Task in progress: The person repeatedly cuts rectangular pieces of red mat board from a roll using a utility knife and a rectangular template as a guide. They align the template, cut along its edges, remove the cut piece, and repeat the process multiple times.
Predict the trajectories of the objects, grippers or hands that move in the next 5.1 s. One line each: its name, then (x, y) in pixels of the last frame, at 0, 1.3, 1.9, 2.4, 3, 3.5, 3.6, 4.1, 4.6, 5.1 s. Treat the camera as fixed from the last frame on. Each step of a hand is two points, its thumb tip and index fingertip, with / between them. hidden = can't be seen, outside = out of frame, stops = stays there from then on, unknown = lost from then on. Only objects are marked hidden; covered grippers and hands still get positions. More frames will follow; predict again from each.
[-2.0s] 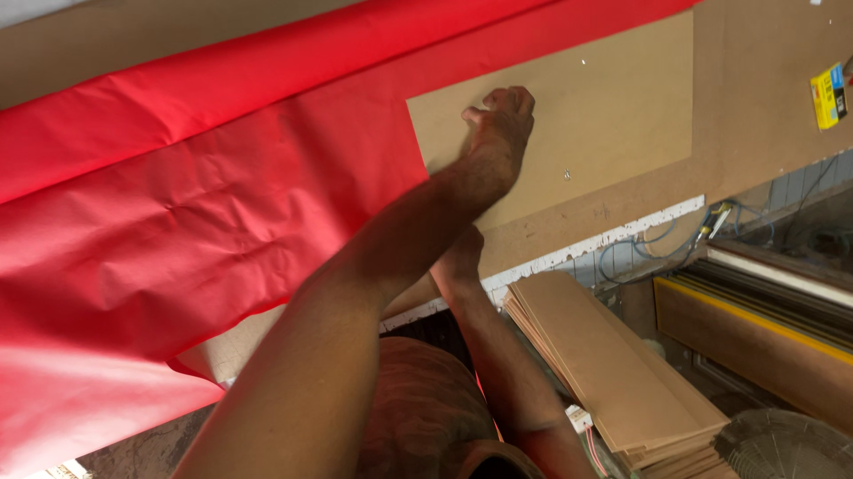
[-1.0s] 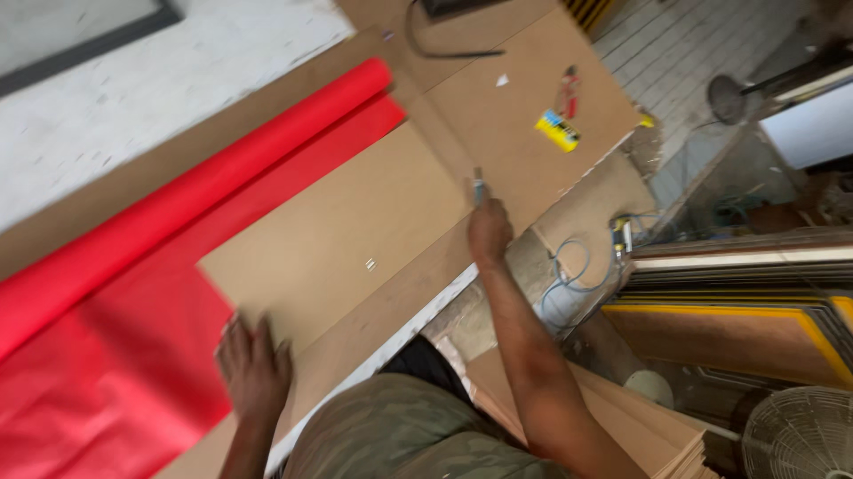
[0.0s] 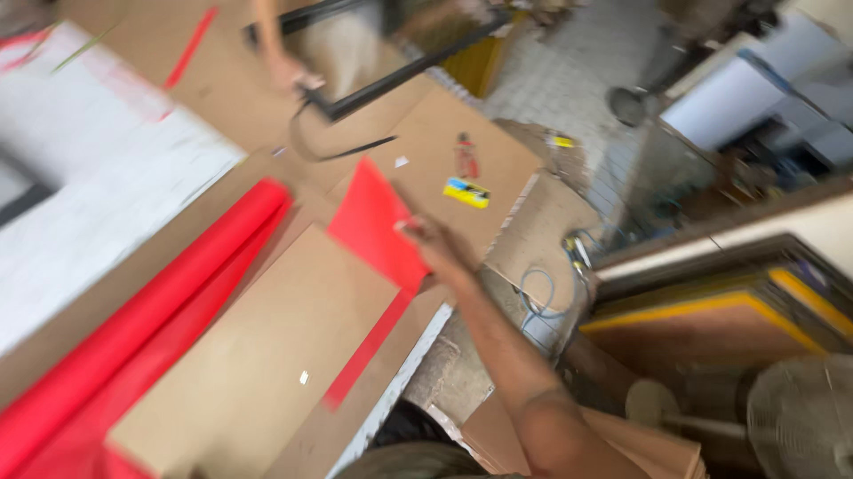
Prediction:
tan rectangular template board: (260, 359) hidden (230, 369) (230, 369) (258, 360) (379, 236) (362, 241) (157, 475) outside outside
roll of red mat material: (147, 313) (147, 313) (147, 313) (147, 313) (147, 313) (93, 379) (63, 416) (67, 404) outside outside
red rectangular mat piece: (373, 233) hidden outside hidden hidden hidden hidden hidden hidden hidden
left hand: (226, 467)/(188, 456) outside outside outside (188, 429)/(109, 424) (229, 391)/(140, 390) (236, 381)/(152, 381) (255, 473)/(232, 463) outside outside

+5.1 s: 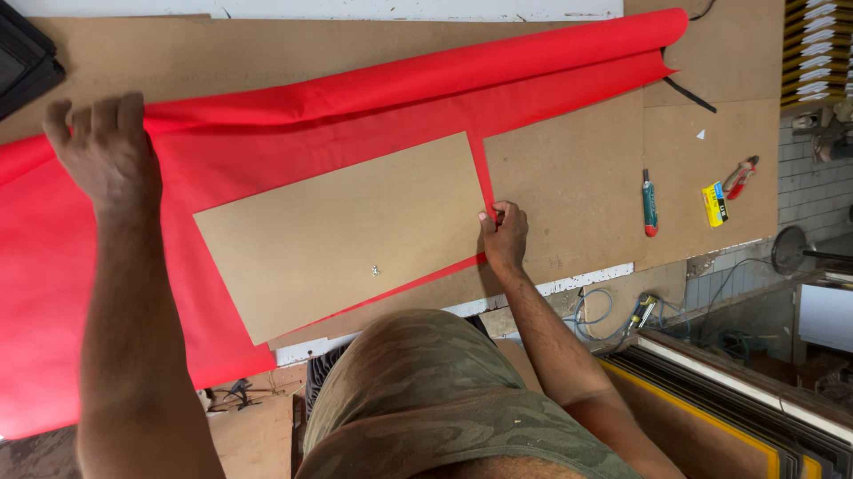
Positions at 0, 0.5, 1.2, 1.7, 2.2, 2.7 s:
tan rectangular template board: (346, 233) (350, 223) (360, 229) (361, 230) (363, 233) (369, 231)
roll of red mat material: (346, 93) (369, 74) stops
left hand: (118, 114)/(132, 110) (184, 176)/(169, 137) (251, 335)/(229, 320) (247, 333)/(231, 315) (252, 327)/(232, 309) (253, 326)/(233, 311)
right hand: (479, 213)/(496, 203) (479, 234)/(492, 222) (493, 265)/(496, 257) stops

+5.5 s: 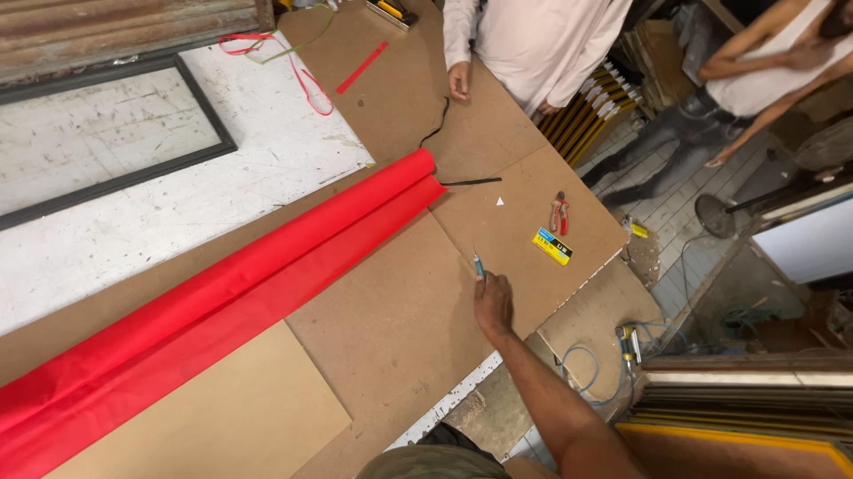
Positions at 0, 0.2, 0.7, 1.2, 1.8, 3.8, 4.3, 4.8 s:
tan rectangular template board: (227, 419) (227, 419) outside outside outside (229, 425) stops
teal and red utility knife: (480, 270) (420, 285) outside outside (60, 468) outside outside outside
left hand: (156, 436)/(75, 439) outside outside outside outside unknown
right hand: (475, 277)/(481, 273) (419, 279)/(415, 288) outside outside (71, 465)/(48, 472) outside outside outside

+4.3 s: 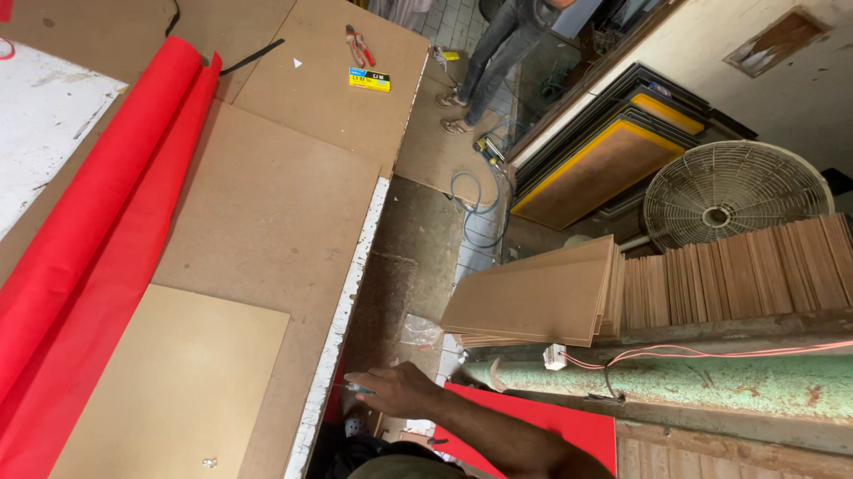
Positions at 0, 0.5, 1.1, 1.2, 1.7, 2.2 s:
tan rectangular template board: (173, 392) (173, 392) (151, 423) (158, 425) (151, 430) (158, 428)
teal and red utility knife: (357, 387) (386, 439) outside outside outside hidden
right hand: (361, 401)/(350, 377) (387, 450)/(375, 423) outside outside outside outside

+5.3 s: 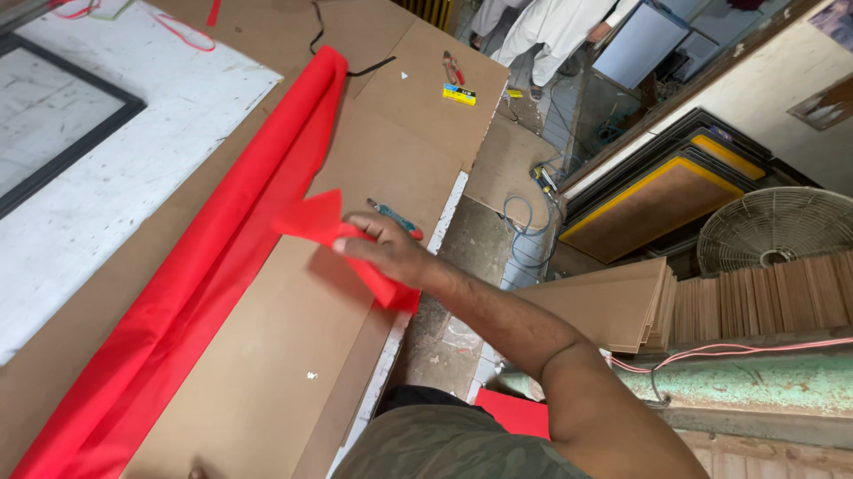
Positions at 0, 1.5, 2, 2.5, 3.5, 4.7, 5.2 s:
tan rectangular template board: (260, 366) (243, 359) (243, 359) (305, 325) (337, 314) (352, 320) (362, 308)
teal and red utility knife: (395, 220) (395, 220) (368, 214) (399, 173) hidden (405, 163) (405, 163)
roll of red mat material: (187, 259) (187, 259) (187, 259) (187, 259) (184, 283) (184, 260) (184, 260)
right hand: (340, 248)/(346, 253) outside (358, 248)/(362, 221) (397, 174)/(399, 152) (294, 104)/(293, 108) (417, 243)/(417, 234) (426, 207)/(423, 196)

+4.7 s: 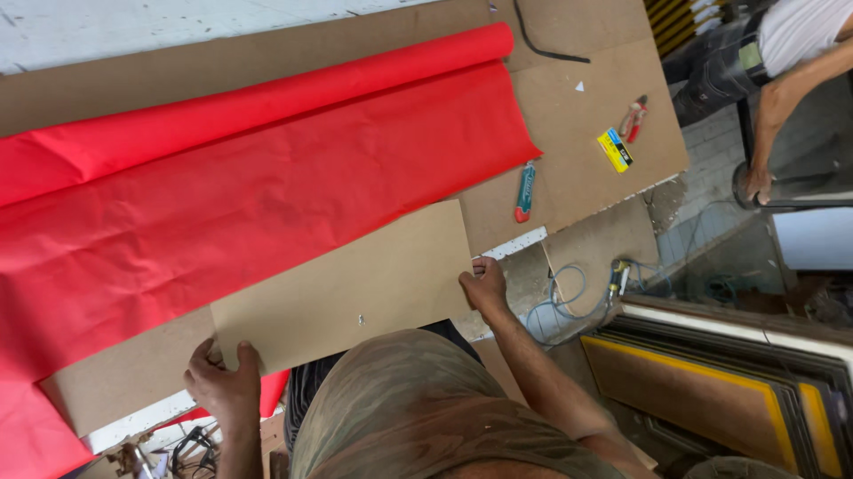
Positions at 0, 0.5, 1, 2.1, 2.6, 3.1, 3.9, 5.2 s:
tan rectangular template board: (346, 286) (361, 288) (270, 156) (373, 178) (373, 178) (373, 178) (383, 192) (406, 184)
teal and red utility knife: (525, 192) (525, 192) (525, 192) (558, 174) (541, 165) (526, 183) (530, 207) (541, 204)
left hand: (245, 348)/(217, 346) (281, 371)/(278, 363) (194, 253)/(200, 253) unknown
right hand: (463, 272)/(472, 264) (501, 251)/(509, 238) (426, 117)/(411, 101) (561, 171)/(562, 174) (538, 171)/(546, 171) (517, 188)/(527, 189) (529, 207)/(533, 196) (532, 209)/(537, 202)

